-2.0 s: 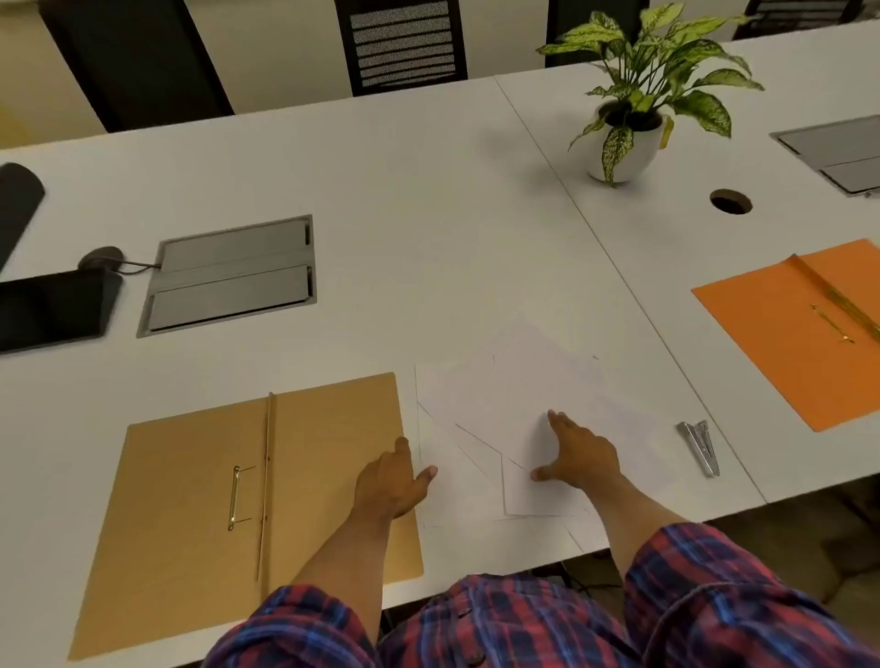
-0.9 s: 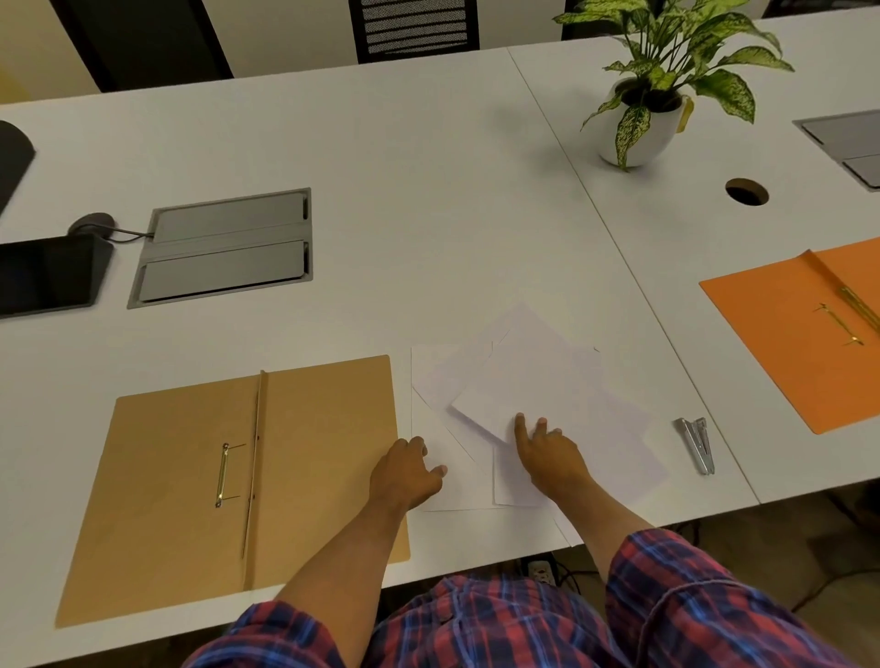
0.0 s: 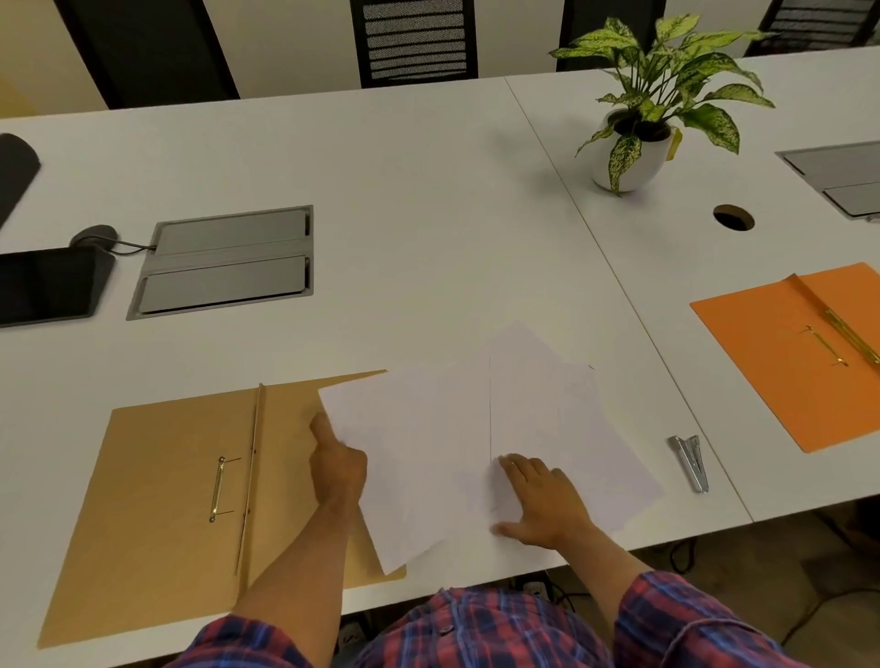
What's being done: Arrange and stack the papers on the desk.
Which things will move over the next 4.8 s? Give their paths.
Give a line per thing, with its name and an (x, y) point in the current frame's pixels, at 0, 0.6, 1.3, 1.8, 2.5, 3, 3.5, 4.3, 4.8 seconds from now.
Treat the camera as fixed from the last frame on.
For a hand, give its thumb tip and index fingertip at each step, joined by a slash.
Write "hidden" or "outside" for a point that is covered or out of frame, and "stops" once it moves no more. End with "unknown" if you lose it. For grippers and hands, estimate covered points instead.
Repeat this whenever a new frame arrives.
stack of white papers: (410, 461) (420, 465) (429, 434) (467, 409) (395, 447) (400, 464) (395, 469) (387, 474) (404, 464)
white paper sheet: (523, 393) (523, 393) (523, 393) (523, 393) (523, 393) (523, 393) (516, 404) (513, 349) (409, 456)
left hand: (343, 453)/(326, 417) (341, 455)/(356, 429) (413, 409)/(390, 376) (418, 406)/(418, 378) (346, 441)/(340, 428) (358, 452)/(331, 426) (355, 456)/(323, 428) (337, 464)/(359, 450) (375, 434)/(369, 436)
right hand: (495, 524)/(504, 458) (521, 457)/(522, 453) (475, 427)/(500, 397) (507, 404)/(513, 365) (496, 471)/(509, 420) (476, 484)/(479, 439) (490, 478)/(477, 440) (539, 404)/(528, 372) (496, 485)/(451, 466)

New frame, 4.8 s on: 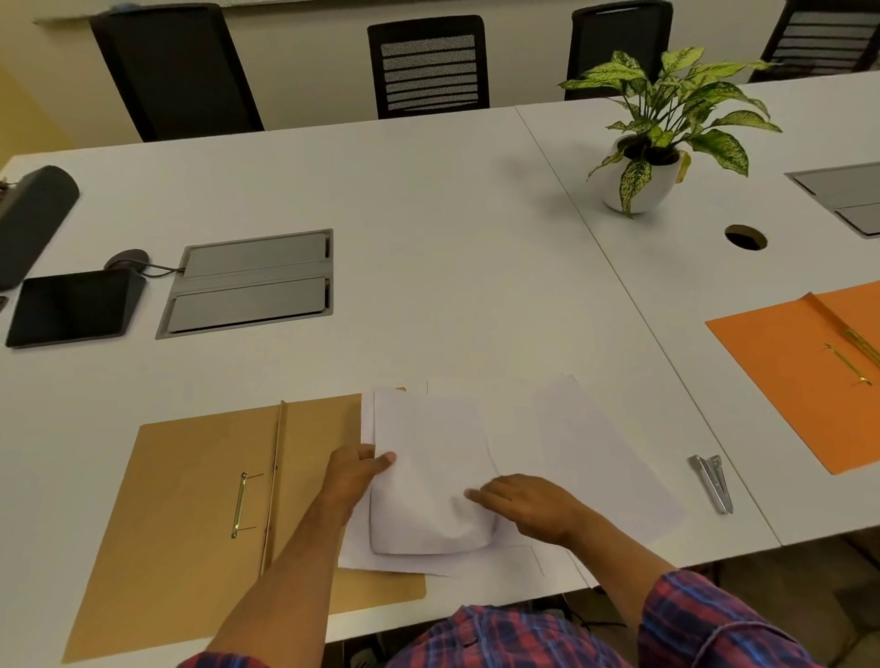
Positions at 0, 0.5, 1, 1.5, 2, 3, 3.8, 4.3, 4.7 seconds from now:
stack of white papers: (424, 482) (450, 423) (479, 426) (502, 434) (537, 479) (548, 470) (474, 433) (467, 421) (469, 415)
white paper sheet: hidden hidden (476, 512) (466, 485) (458, 465) (431, 452) (477, 480) (463, 421) hidden
left hand: (395, 451)/(389, 454) (418, 428)/(419, 406) (428, 433)/(426, 404) (420, 463)/(423, 456) (452, 494)/(425, 487) (400, 454)/(414, 437) (412, 447)/(395, 445) (403, 438)/(390, 420) (430, 433)/(417, 408)
right hand: (515, 504)/(470, 484) (499, 428)/(500, 401) (505, 445)/(506, 403) (537, 434)/(546, 426) (572, 468)/(582, 465) (589, 462)/(596, 452) (516, 425)/(511, 426) (543, 394)/(512, 399) (504, 430)/(507, 400)

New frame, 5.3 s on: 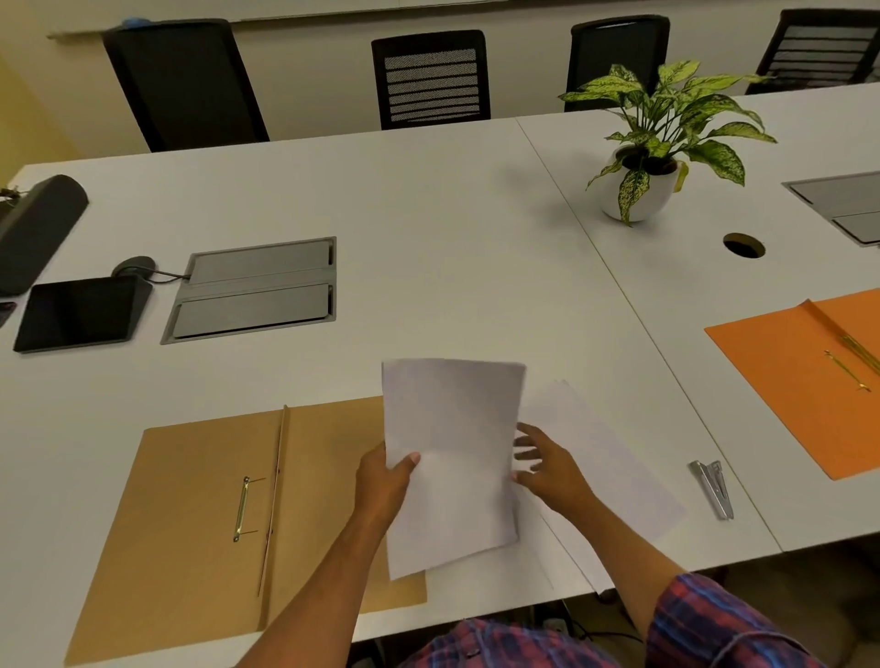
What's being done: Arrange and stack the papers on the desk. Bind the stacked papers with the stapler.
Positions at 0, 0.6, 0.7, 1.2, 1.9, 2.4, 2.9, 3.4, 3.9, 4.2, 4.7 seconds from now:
stack of white papers: (451, 461) (431, 490) (429, 492) (436, 491) (442, 497) (452, 494) (465, 483) (467, 467) (479, 436) (485, 454) (484, 450)
white paper sheets: (591, 479) (591, 479) (570, 460) (567, 450) (458, 460) (477, 452) hidden hidden hidden hidden hidden
left hand: (416, 456)/(409, 440) (399, 474)/(375, 448) (397, 474)/(370, 447) (398, 480)/(400, 453) (432, 470)/(414, 460) (426, 474)/(403, 424) (449, 457)/(411, 433) (418, 441)/(420, 429) (451, 438)/(441, 409) (442, 450)/(446, 424) (424, 440)/(423, 432)
right hand: (508, 477)/(517, 434) (537, 515)/(544, 472) (544, 513)/(544, 469) (557, 480)/(561, 487) (465, 488)/(482, 497) (479, 458)/(490, 472) (437, 509)/(435, 486) (508, 447)/(552, 402) (509, 434)/(517, 389) (515, 452)/(514, 422) (600, 484)/(580, 456)

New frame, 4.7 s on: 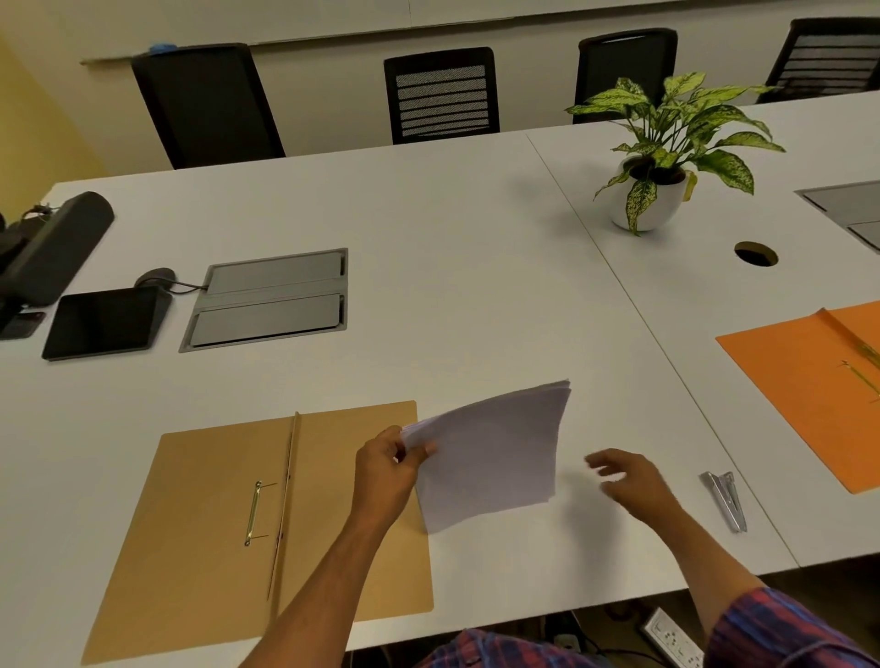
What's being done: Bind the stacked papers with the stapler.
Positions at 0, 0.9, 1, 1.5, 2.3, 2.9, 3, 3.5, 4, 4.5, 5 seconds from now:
stack of white papers: (490, 456) (509, 442) (511, 447) (508, 453) (512, 445) (514, 446) (515, 446) (514, 455) (516, 457) (521, 452) (525, 451)
silver stapler: (726, 501) (648, 485) (633, 480) (620, 450) (584, 457) (684, 410) (682, 364) (488, 406) (454, 420) stops
left hand: (430, 446)/(429, 437) (446, 437)/(454, 416) (445, 435)/(453, 415) (441, 434)/(446, 415) (443, 418)/(451, 414) (443, 416)/(450, 423) (443, 416)/(452, 422) (444, 420)/(457, 419) (442, 422)/(458, 419) (463, 434)/(452, 402) (457, 425)/(456, 417)
right hand: (608, 493)/(587, 464) (651, 504)/(657, 485) (637, 501)/(649, 477) (614, 420)/(604, 401) (551, 471)/(554, 448) (697, 376)/(678, 372) (671, 352)/(672, 331) (474, 423)/(455, 377) (457, 426)/(451, 396) (447, 421)/(454, 405) (450, 414)/(458, 401)

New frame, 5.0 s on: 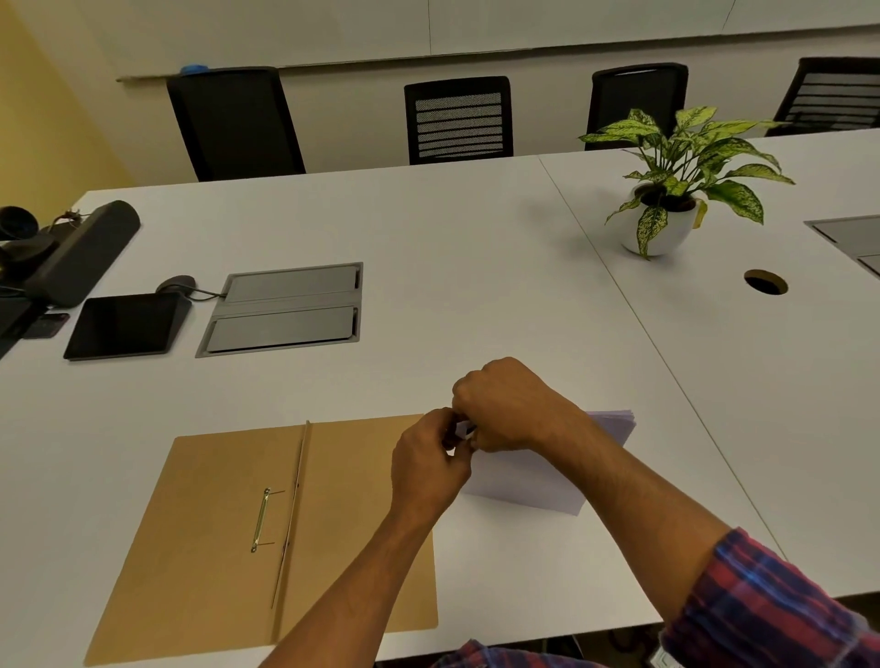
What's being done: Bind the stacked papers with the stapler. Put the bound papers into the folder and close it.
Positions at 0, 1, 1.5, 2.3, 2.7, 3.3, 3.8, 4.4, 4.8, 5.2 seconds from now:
stack of white papers: (536, 467) (542, 455) (546, 466) (555, 496) (533, 530) (507, 513) (520, 493) (521, 494) (537, 501) (537, 501)
silver stapler: (467, 430) (660, 515) (668, 521) (687, 537) stops
tan cardboard folder: (293, 526) (293, 526) (293, 526) (293, 526) (299, 525) (410, 516) (445, 517) stops
left hand: (470, 439)/(469, 430) (460, 435)/(462, 420) (458, 437)/(461, 424) (389, 497)/(366, 468) (347, 555)/(314, 548) (430, 566)/(420, 529) (474, 577)/(453, 524) (352, 558)/(302, 564) (314, 521)/(296, 546) (297, 489)/(318, 497)
right hand: (463, 427)/(471, 414) (656, 516)/(665, 526) (671, 524)/(679, 525) (545, 472)/(551, 448) (530, 504)/(530, 480) (524, 499)/(540, 483) (537, 499)/(567, 448) (541, 529)/(543, 477) (552, 541)/(547, 478) (555, 548)/(547, 486)

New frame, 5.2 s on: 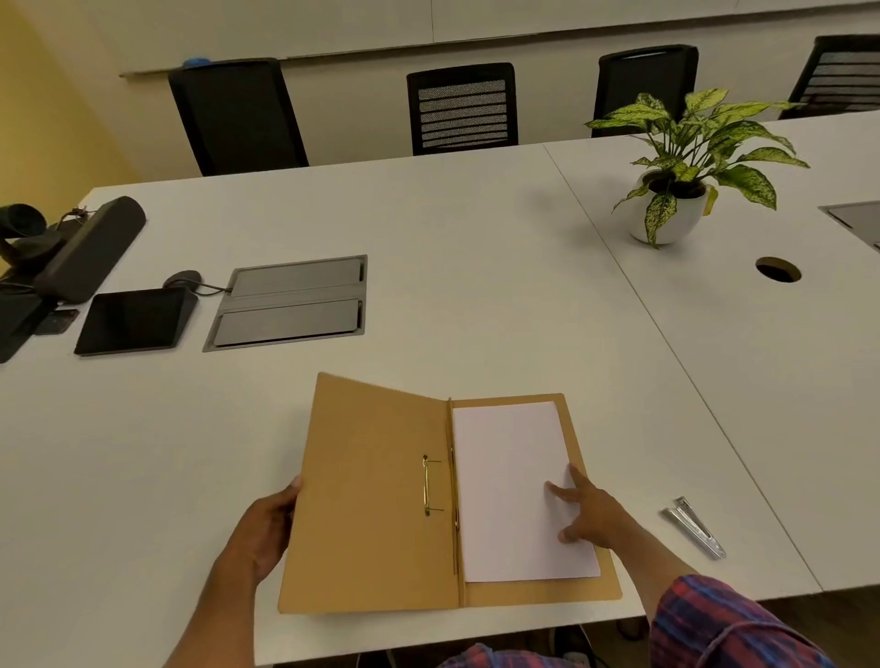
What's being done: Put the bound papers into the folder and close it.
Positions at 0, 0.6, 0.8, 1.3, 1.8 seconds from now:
tan cardboard folder: (451, 501) (510, 483) (537, 486) (526, 491) (492, 496)
left hand: (303, 481)/(324, 489) (540, 488)/(531, 487) (543, 539)/(535, 508) (499, 570)/(465, 525) (457, 541)/(431, 525)
right hand: (561, 539)/(553, 477) (576, 442)/(560, 449) (629, 413)/(590, 432) (570, 515)/(593, 485) (548, 516)/(538, 474)

